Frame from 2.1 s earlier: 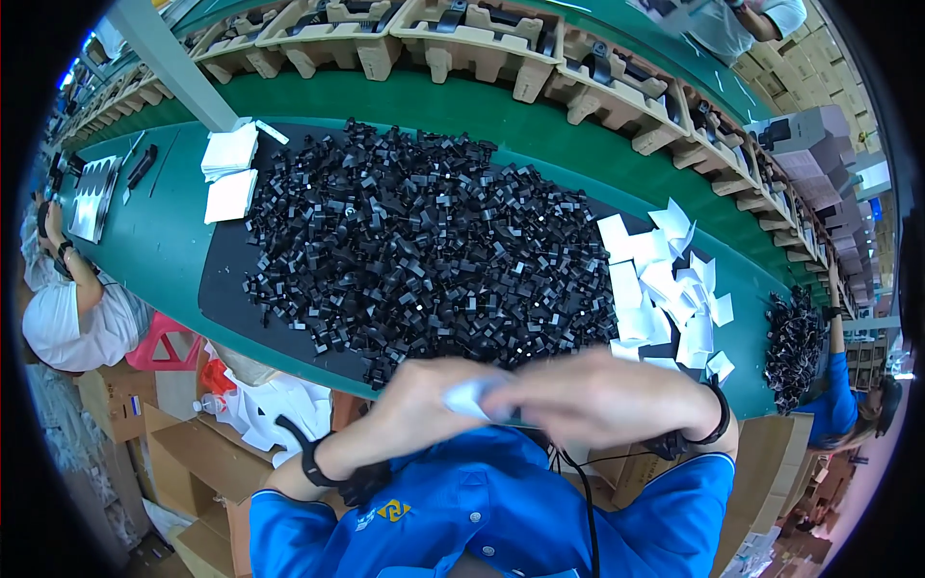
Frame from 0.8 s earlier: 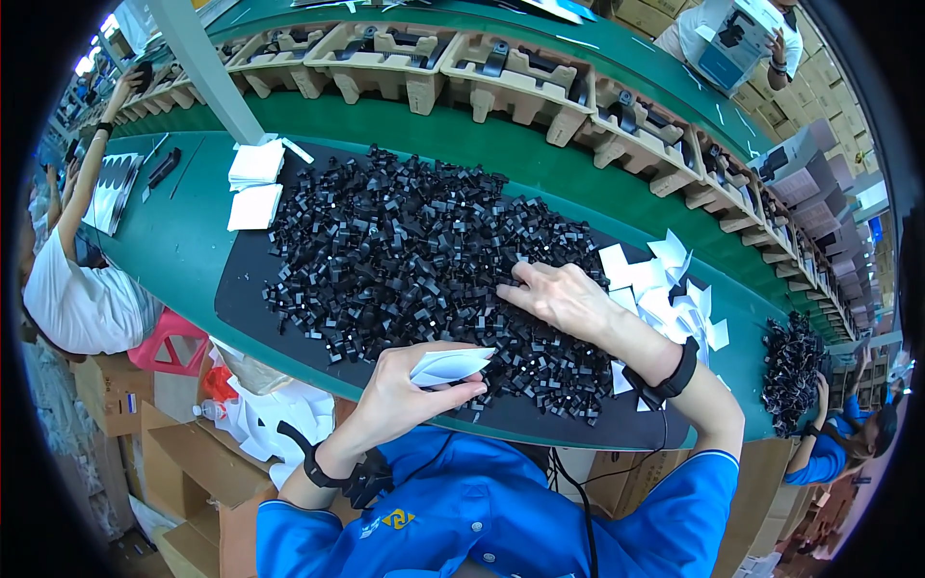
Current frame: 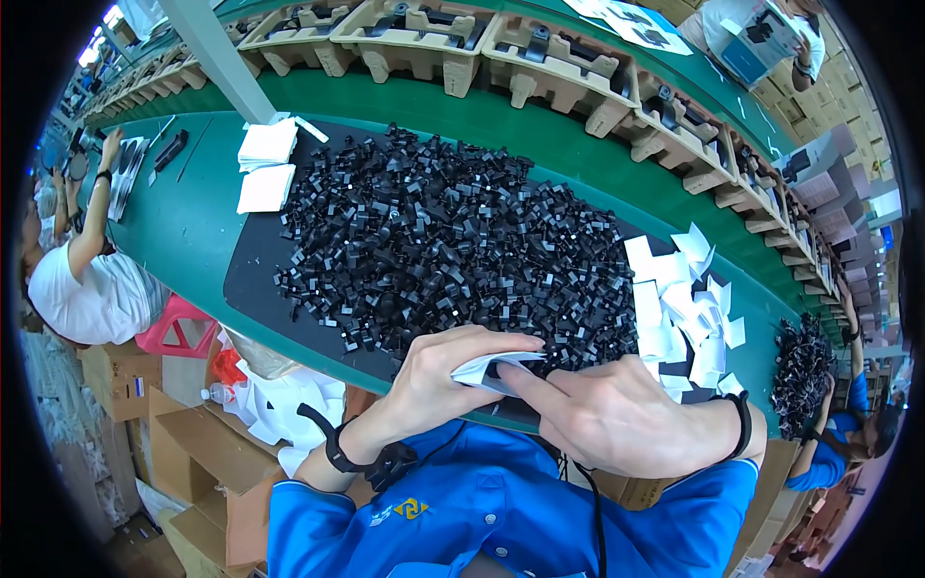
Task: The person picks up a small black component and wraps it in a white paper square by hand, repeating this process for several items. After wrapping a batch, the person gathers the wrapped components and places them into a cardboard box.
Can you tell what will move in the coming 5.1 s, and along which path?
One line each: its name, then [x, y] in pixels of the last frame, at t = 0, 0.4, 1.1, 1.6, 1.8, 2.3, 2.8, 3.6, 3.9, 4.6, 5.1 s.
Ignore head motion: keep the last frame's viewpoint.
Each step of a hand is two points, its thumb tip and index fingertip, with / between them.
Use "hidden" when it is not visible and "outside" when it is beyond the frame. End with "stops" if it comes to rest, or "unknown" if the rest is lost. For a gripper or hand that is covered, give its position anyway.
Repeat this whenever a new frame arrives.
stack of white paper sleeves: [491, 364] [499, 353] [489, 315] [490, 324] [499, 354] [530, 371] [416, 316] [358, 301] [380, 299] [432, 310] [535, 319]
white paper sleeve: hidden [522, 372] [540, 355] [536, 371] [540, 377] [548, 392] [660, 95] hidden hidden hidden hidden
left hand: [508, 387]/[532, 341] [522, 386]/[542, 310] [517, 339]/[514, 278] [531, 371]/[521, 295] [534, 387]/[525, 298] [540, 372]/[549, 334] [410, 292]/[428, 275] [347, 281]/[366, 281] [367, 278]/[381, 281] [431, 288]/[446, 281] [547, 332]/[562, 315]
right hand: [554, 404]/[530, 374] [555, 392]/[549, 371] [584, 360]/[563, 341] [585, 392]/[574, 362] [564, 387]/[570, 368] [566, 391]/[573, 379] [669, 93]/[680, 100] [720, 132]/[730, 135] [746, 183]/[756, 186] [751, 167]/[757, 161] [543, 359]/[550, 274]

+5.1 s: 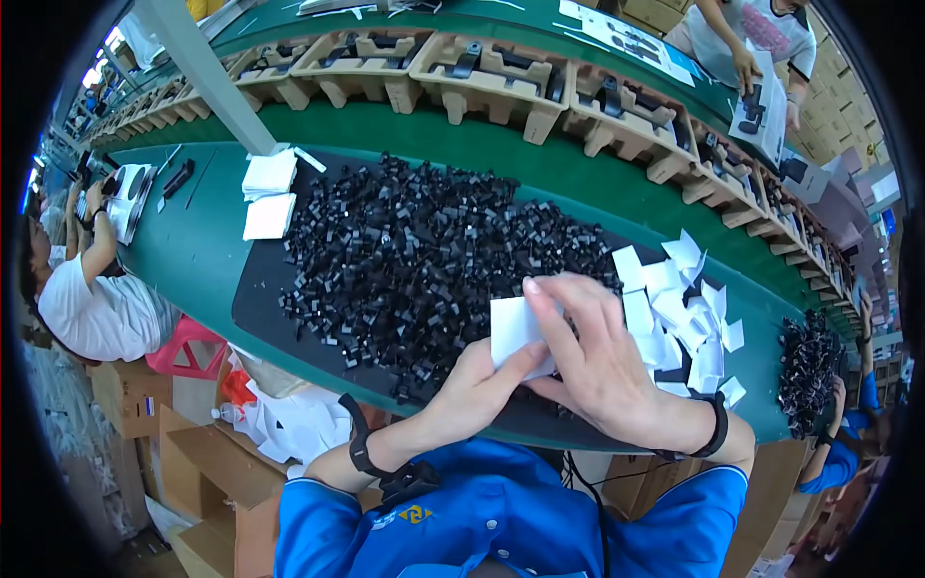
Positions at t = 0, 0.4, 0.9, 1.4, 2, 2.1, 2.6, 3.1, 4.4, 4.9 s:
stack of white paper sleeves: [517, 335] [525, 391] [495, 413] [454, 396] [494, 386] [503, 393] [489, 396] [487, 381] [495, 362] [502, 363]
white paper sleeve: hidden hidden hidden hidden hidden hidden [515, 406] [520, 390] [540, 398] [548, 394]
small black component: hidden hidden hidden hidden [525, 381] [508, 397] hidden hidden hidden hidden
left hand: [530, 346]/[547, 331] [531, 398]/[550, 374] [505, 446]/[510, 414] [476, 414]/[470, 393] [519, 417]/[521, 390] [524, 422]/[530, 393] [516, 406]/[528, 382] [515, 384]/[523, 360] [520, 386]/[533, 364] [532, 393]/[536, 366]
right hand: [529, 374]/[525, 290] [555, 412]/[545, 380] [556, 424]/[538, 411] [537, 328]/[533, 316] [557, 408]/[531, 382] [565, 423]/[532, 402] [568, 437]/[532, 399] [528, 431]/[516, 409] [583, 403]/[561, 391] [577, 406]/[575, 379]

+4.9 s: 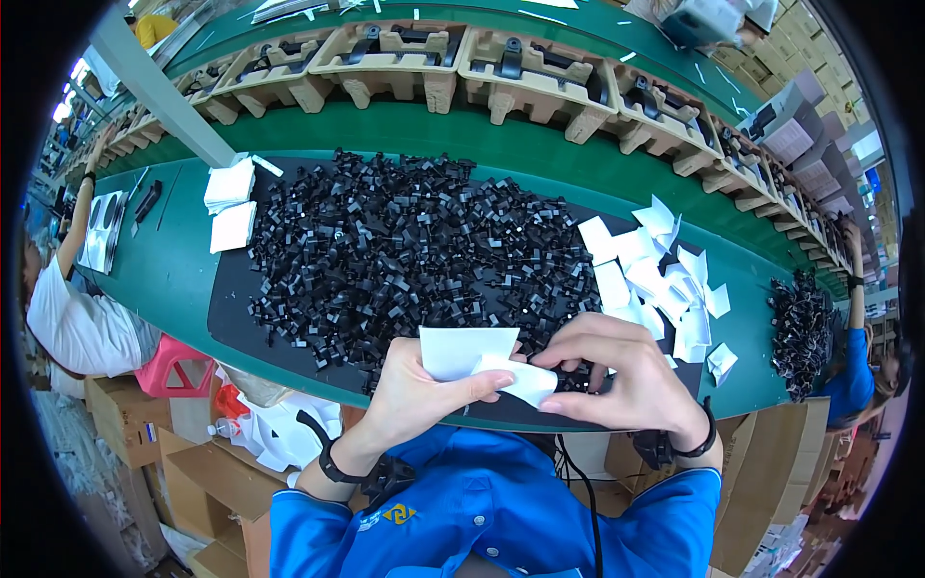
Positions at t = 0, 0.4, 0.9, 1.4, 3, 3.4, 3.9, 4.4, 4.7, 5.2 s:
stack of white paper sleeves: [465, 350] [491, 386] [340, 323] [275, 332] [314, 345] [697, 308] [670, 308] [667, 305] [670, 304] [768, 364]
white paper sleeve: [517, 380] [516, 409] [611, 84] hidden hidden hidden hidden hidden hidden hidden
bunch of white wrapped components: [691, 295] [691, 295] [691, 295] [691, 295] [736, 282] [750, 383] [702, 362] [690, 349] [690, 338] [768, 407]
left hand: [500, 380]/[504, 351] [506, 384]/[508, 374] [343, 299]/[363, 301] [273, 309]/[290, 310] [308, 325]/[321, 314] [704, 379]/[717, 305] [645, 331]/[668, 281] [637, 320]/[685, 297] [651, 319]/[691, 303] [755, 397]/[761, 377]
right hand: [550, 392]/[544, 363] [524, 397]/[544, 388] [615, 75]/[625, 79] [642, 180]/[659, 122] [726, 272]/[730, 259] [744, 377]/[752, 365] [689, 364]/[692, 339] [649, 363]/[704, 329] [658, 351]/[696, 319] [729, 396]/[762, 375]

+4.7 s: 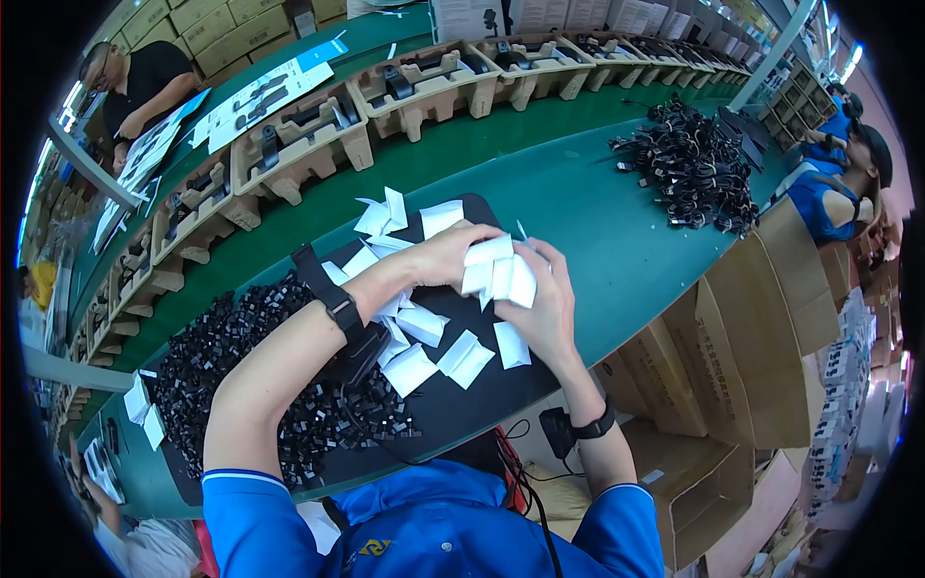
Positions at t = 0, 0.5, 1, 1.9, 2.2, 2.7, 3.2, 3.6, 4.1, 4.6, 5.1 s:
stack of white paper sleeves: [487, 251] [597, 259] [728, 497] [646, 488] [539, 491] [381, 521] [284, 522] [265, 516] [302, 566] [302, 519] [295, 495]
bunch of white wrapped components: [507, 280] [615, 335] [714, 512] hidden hidden hidden hidden hidden hidden hidden hidden
left hand: [479, 279]/[509, 234] [598, 318]/[611, 275] [716, 519]/[723, 504] [655, 506]/[651, 493] [554, 506]/[559, 475] [370, 535]/[383, 496] [296, 519]/[318, 503] [276, 520]/[294, 502] [311, 566]/[314, 535] [304, 518]/[321, 488] [306, 505]/[294, 460]
right hand: [504, 306]/[517, 249] [584, 323]/[619, 268] [705, 516]/[730, 501] [629, 515]/[690, 492] [540, 507]/[556, 478] [421, 525]/[400, 504] [282, 515]/[257, 506] [261, 511]/[233, 502] [309, 562]/[285, 567] [307, 511]/[270, 504] [315, 500]/[281, 500]

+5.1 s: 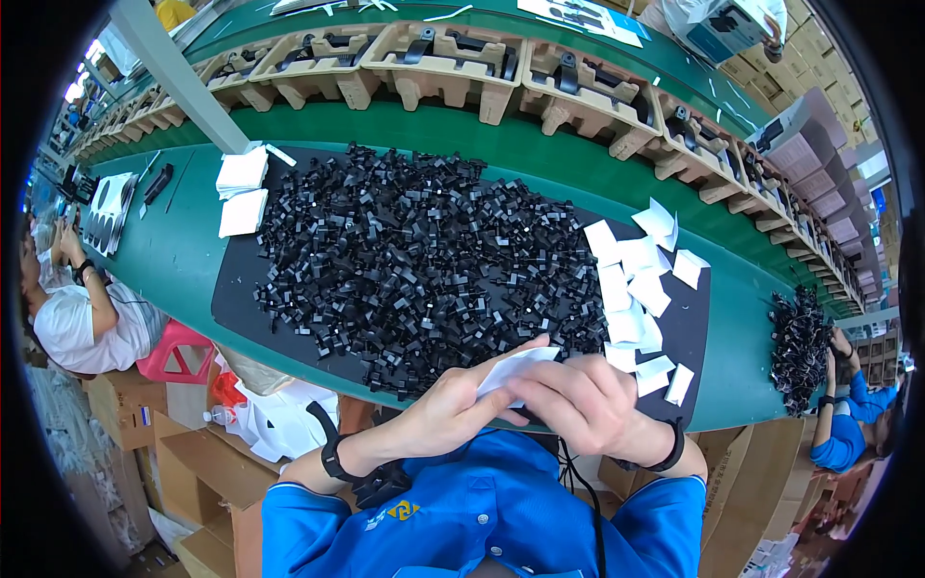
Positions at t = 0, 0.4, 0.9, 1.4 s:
stack of white paper sleeves: [515, 370] [508, 377] [505, 417] [415, 365]
left hand: [517, 388]/[537, 333] [511, 395]/[533, 352] [509, 434]/[524, 410] [447, 371]/[439, 350]
right hand: [534, 389]/[530, 370] [529, 376]/[525, 365] [529, 433]/[529, 421] [546, 270]/[541, 260]

